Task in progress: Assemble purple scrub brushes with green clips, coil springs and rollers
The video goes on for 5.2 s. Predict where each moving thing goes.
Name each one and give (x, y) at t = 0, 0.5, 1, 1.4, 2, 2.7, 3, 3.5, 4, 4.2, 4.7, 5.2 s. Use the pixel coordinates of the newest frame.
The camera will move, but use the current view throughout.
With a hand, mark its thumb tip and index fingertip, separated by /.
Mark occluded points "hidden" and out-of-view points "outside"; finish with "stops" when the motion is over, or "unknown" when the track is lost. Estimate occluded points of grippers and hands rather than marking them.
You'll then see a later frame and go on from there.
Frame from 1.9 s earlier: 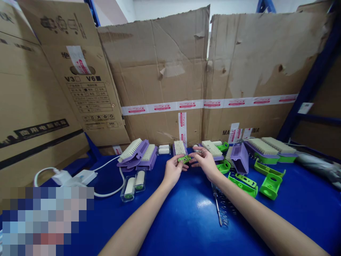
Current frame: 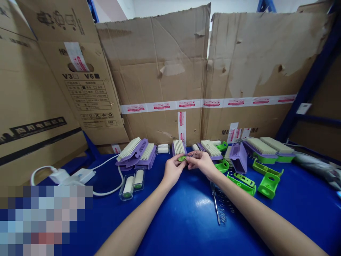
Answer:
small green plastic clip: (182, 159) (189, 161) (191, 164) (190, 165) (183, 160) (183, 161) (183, 161) (185, 160) (185, 160) (186, 162) (186, 162) (187, 165)
left hand: (187, 161)/(185, 154) (190, 160)/(187, 161) (191, 162)/(188, 163) (190, 160)/(186, 162) (187, 162)/(185, 156) (187, 162)/(185, 156) (188, 162)/(185, 155) (185, 159)/(184, 154) (185, 161)/(185, 153) (186, 161)/(185, 156) (185, 161)/(182, 161) (189, 160)/(187, 162)
right hand: (186, 158)/(187, 156) (188, 154)/(192, 155) (187, 156)/(194, 157) (186, 158)/(194, 157) (187, 165)/(184, 158) (187, 164)/(184, 162) (186, 163)/(184, 161) (186, 164)/(184, 161) stops

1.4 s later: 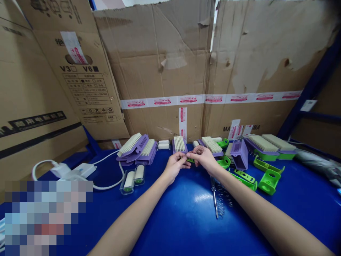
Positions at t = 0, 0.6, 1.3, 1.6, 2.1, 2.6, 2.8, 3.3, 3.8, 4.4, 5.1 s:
small green plastic clip: (190, 161) (183, 156) (183, 157) (183, 157) (185, 156) (185, 156) (186, 158) (186, 158) (188, 161) (187, 163) (185, 159)
left hand: (190, 156)/(187, 158) (187, 158)/(185, 152) (188, 158)/(186, 152) (189, 158)/(185, 151) (186, 155)/(185, 150) (186, 157)/(185, 150) (186, 157)/(186, 152) (186, 157)/(182, 157) (189, 156)/(188, 158) (189, 155)/(189, 158) (188, 160)/(186, 155)
right hand: (186, 154)/(195, 153) (188, 161)/(185, 155) (187, 160)/(185, 158) (187, 159)/(185, 157) (186, 160)/(184, 157) (185, 160)/(185, 154) (185, 160)/(185, 156) (185, 160)/(185, 155) (185, 159)/(185, 154) (187, 156)/(186, 152) (187, 160)/(186, 159)

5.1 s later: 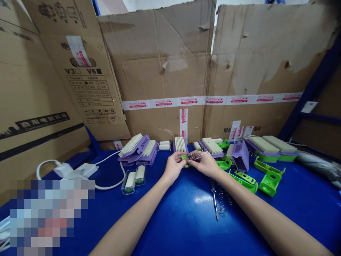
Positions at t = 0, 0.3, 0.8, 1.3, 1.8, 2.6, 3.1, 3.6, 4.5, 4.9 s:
right hand: (188, 160)/(187, 160) (187, 160)/(186, 158) (187, 160)/(185, 158) (189, 161)/(185, 158) (189, 162)/(186, 163) (189, 164)/(186, 164) (189, 165)/(187, 166) (187, 163)/(186, 165) (188, 163)/(188, 166) (188, 162)/(185, 161)

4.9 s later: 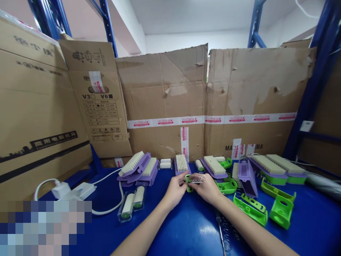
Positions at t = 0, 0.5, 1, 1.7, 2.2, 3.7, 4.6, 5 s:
small green plastic clip: (189, 182) (189, 186) (188, 187) (188, 189) (188, 187) (191, 183) (189, 182) (188, 183)
metal coil spring: (197, 179) (192, 167) (194, 172) (191, 180) (187, 180) (197, 172) stops
left hand: (189, 185)/(191, 171) (191, 185)/(193, 174) (192, 187)/(197, 175) (193, 189)/(198, 181) (190, 191)/(194, 174) (198, 195)/(192, 175) (190, 184)/(190, 173) (190, 182)/(189, 173)
right hand: (190, 182)/(187, 181) (190, 186)/(188, 184) (190, 186)/(191, 187) (192, 186)/(189, 183) (190, 186)/(187, 183) (190, 178)/(191, 175) (190, 178)/(190, 173) (191, 183)/(187, 175)

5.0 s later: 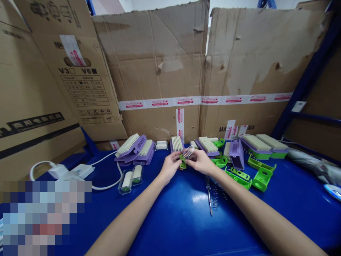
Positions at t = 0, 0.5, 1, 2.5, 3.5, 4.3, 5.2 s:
right hand: (185, 161)/(181, 155) (185, 159)/(182, 157) (184, 159)/(184, 159) (185, 161)/(185, 162) (185, 160)/(187, 157) stops

